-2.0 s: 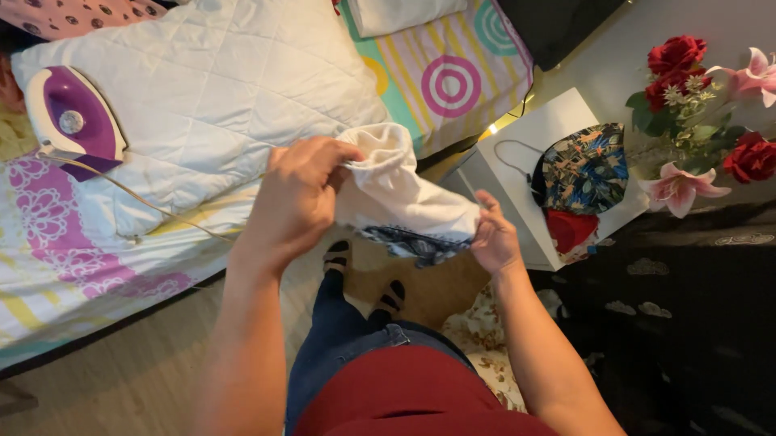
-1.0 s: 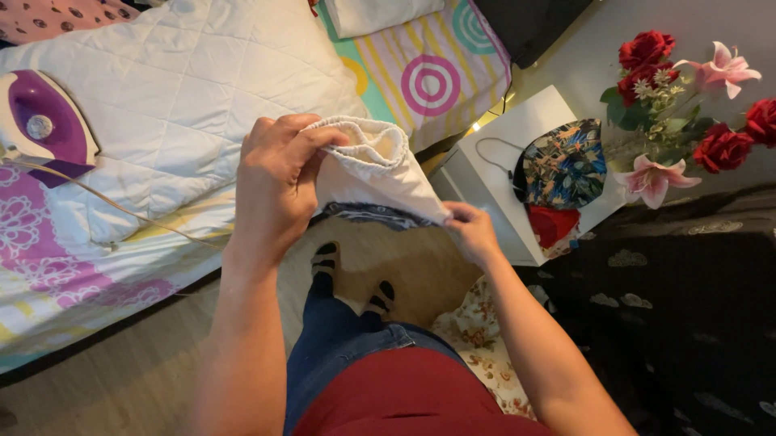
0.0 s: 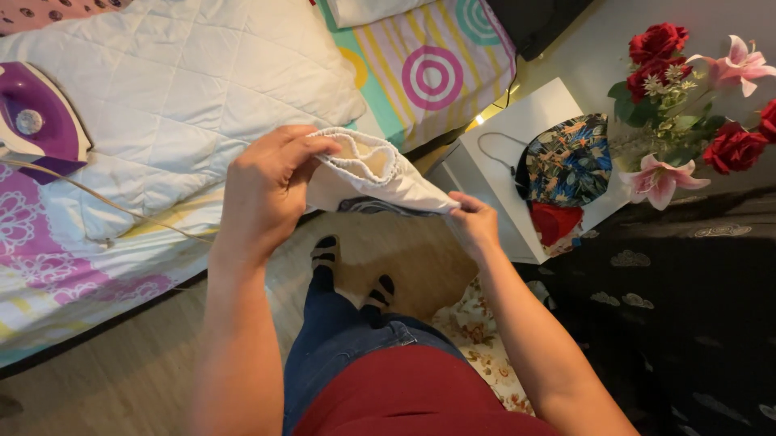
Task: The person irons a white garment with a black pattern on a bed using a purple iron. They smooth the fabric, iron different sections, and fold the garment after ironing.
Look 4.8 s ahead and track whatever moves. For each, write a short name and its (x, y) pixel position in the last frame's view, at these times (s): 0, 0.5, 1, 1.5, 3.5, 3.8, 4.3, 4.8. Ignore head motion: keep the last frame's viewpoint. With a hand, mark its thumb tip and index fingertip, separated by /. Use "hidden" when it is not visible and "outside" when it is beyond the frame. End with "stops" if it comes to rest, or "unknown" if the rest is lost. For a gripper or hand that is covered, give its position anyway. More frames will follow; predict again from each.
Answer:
white garment with black pattern: (376, 179) (380, 184) (229, 190) (192, 111) outside (162, 78) (241, 154) (256, 163)
left hand: (315, 161)/(331, 144) (324, 173)/(324, 133) (56, 140)/outside unknown
right hand: (451, 211)/(451, 195) (465, 201)/(466, 189) (388, 198)/(381, 190) (311, 103)/(308, 103) outside (304, 103)/(290, 88) (340, 189)/(343, 185) (360, 213)/(371, 202)

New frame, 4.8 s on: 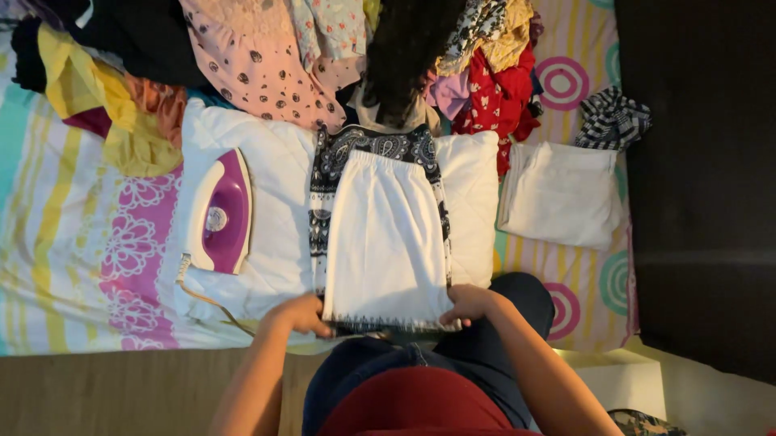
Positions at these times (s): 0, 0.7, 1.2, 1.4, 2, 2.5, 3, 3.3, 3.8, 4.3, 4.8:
white garment with black pattern: (383, 233) (387, 232) (392, 201) (392, 221) (392, 207) (398, 268) (404, 91) (374, 195) (371, 215) (378, 223) (382, 230)
purple and white iron: (219, 216) (219, 216) (219, 216) (219, 216) (219, 216) (219, 216) (219, 216) (219, 216) (202, 206) (239, 217) (345, 263)
left hand: (330, 334)/(330, 324) (356, 197)/(342, 216) (342, 132)/(345, 133) (341, 171)/(329, 174) (353, 271)/(340, 278) (296, 233)/(298, 207) (264, 118)/(254, 85) (315, 263)/(308, 253) (231, 215)/(197, 192) (254, 205)/(221, 176) (364, 254)/(356, 228)
right hand: (443, 323)/(454, 317) (427, 200)/(427, 209) (430, 139)/(427, 140) (428, 167)/(437, 166) (444, 262)/(446, 258) (513, 220)/(499, 190) (554, 115)/(547, 110) (437, 255)/(455, 253) (430, 260)/(448, 258) (431, 248)/(445, 251) (429, 258)/(446, 263)

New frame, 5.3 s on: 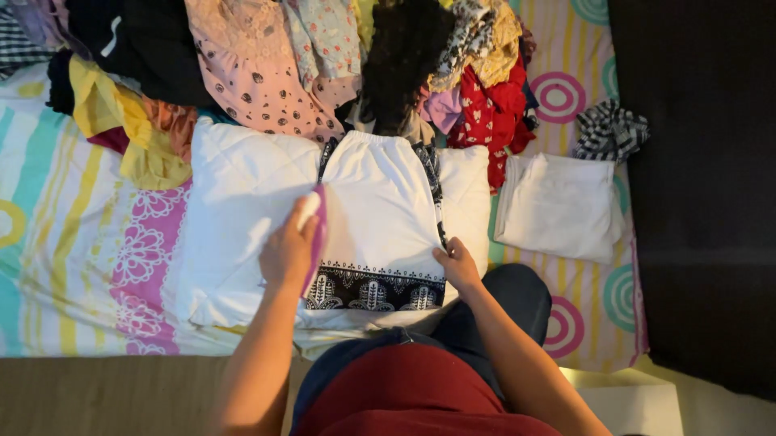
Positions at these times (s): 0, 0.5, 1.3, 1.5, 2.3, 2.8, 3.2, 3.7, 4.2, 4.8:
purple and white iron: (309, 239) (370, 232) (351, 202) (388, 257) (347, 258) (276, 208) (346, 207) (286, 208) (269, 221) (269, 221)
left hand: (317, 219)/(304, 199) (382, 232)/(387, 204) (372, 216)/(353, 186) (403, 272)/(403, 244) (369, 270)/(368, 240) (309, 212)/(290, 183) (368, 196)/(361, 175) (310, 201)/(296, 176) (321, 270)/(341, 254) (322, 289)/(349, 267)
right hand: (434, 251)/(446, 258) (435, 255)/(438, 255) (434, 255)/(437, 254) (434, 254)/(434, 252) (437, 253)/(434, 251) (439, 255)/(434, 250) (437, 257)/(437, 250) (437, 258)/(435, 255) (457, 292)/(444, 260) (455, 296)/(426, 274)

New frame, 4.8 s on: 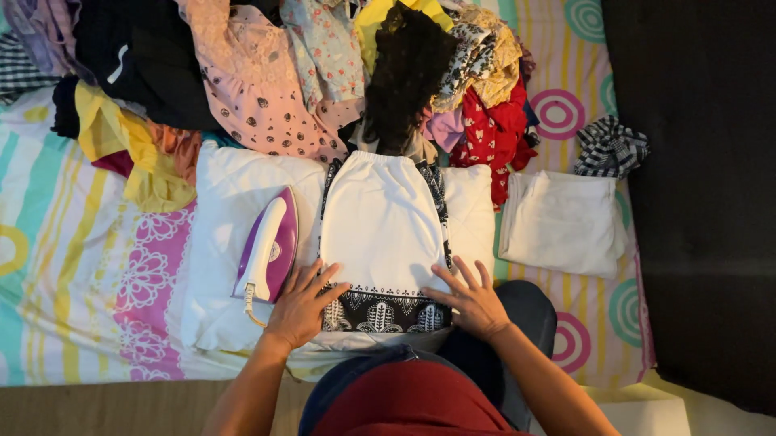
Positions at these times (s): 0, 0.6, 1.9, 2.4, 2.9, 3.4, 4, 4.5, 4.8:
left hand: (321, 305)/(348, 283) (304, 312)/(334, 296) (322, 268)/(312, 262) (336, 269)/(319, 248) (357, 290)/(342, 253) (311, 258)/(303, 256) (331, 290)/(324, 285) (325, 284)/(316, 281) (318, 273)/(312, 256)
right hand: (454, 311)/(425, 289) (491, 313)/(466, 294) (439, 266)/(447, 245) (437, 255)/(445, 249) (443, 258)/(451, 256) (395, 281)/(397, 256) (404, 301)/(398, 262) (403, 303)/(396, 263) (399, 308)/(394, 267)

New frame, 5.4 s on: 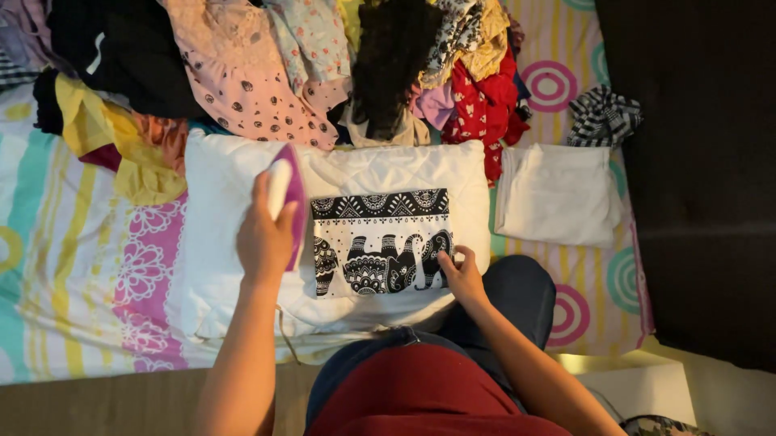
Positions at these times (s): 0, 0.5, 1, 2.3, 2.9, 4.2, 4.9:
white garment with black pattern: (382, 241) (387, 230) (394, 243) (384, 251) (377, 238) (475, 183) (386, 237)
purple and white iron: (283, 208) (376, 246) (362, 248) (306, 250) (396, 253) (275, 245) (271, 233)
left hand: (296, 205)/(264, 174) (399, 259)/(390, 234) (377, 254)/(365, 232) (316, 237)/(299, 224) (422, 256)/(431, 232) (290, 230)/(283, 209) (292, 213)/(252, 189)
right hand: (441, 255)/(456, 250) (441, 257)/(435, 258) (441, 255)/(435, 256) (448, 255)/(441, 259) (444, 251)/(437, 257) (468, 194)/(465, 173) (437, 237)/(447, 225)

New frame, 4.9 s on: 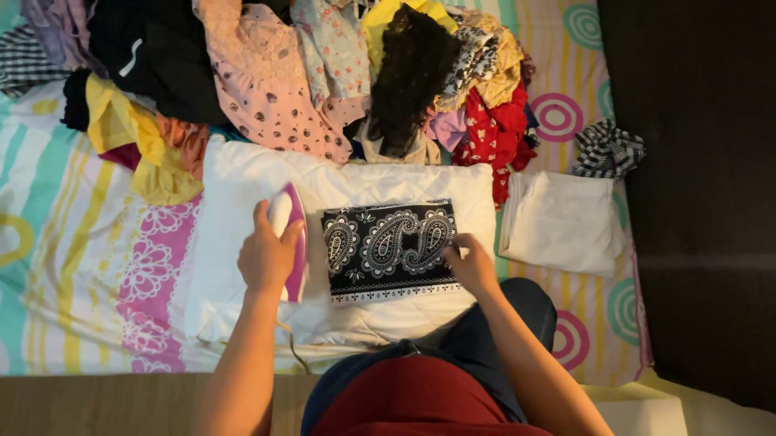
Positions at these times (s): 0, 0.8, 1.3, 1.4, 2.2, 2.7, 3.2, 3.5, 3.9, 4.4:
purple and white iron: (284, 240) (365, 249) (307, 245) (311, 230) (395, 255) (354, 240) (302, 252) stops
left hand: (303, 222)/(266, 197) (383, 252)/(380, 227) (316, 230)/(298, 212) (328, 223)/(310, 199) (423, 262)/(436, 243) (369, 238)/(372, 216) (312, 240)/(306, 219) stops
right hand: (441, 253)/(451, 242) (447, 266)/(448, 270) (448, 267)/(451, 270) (449, 268)/(451, 270) (447, 269)/(451, 263) (446, 268)/(445, 267) stops

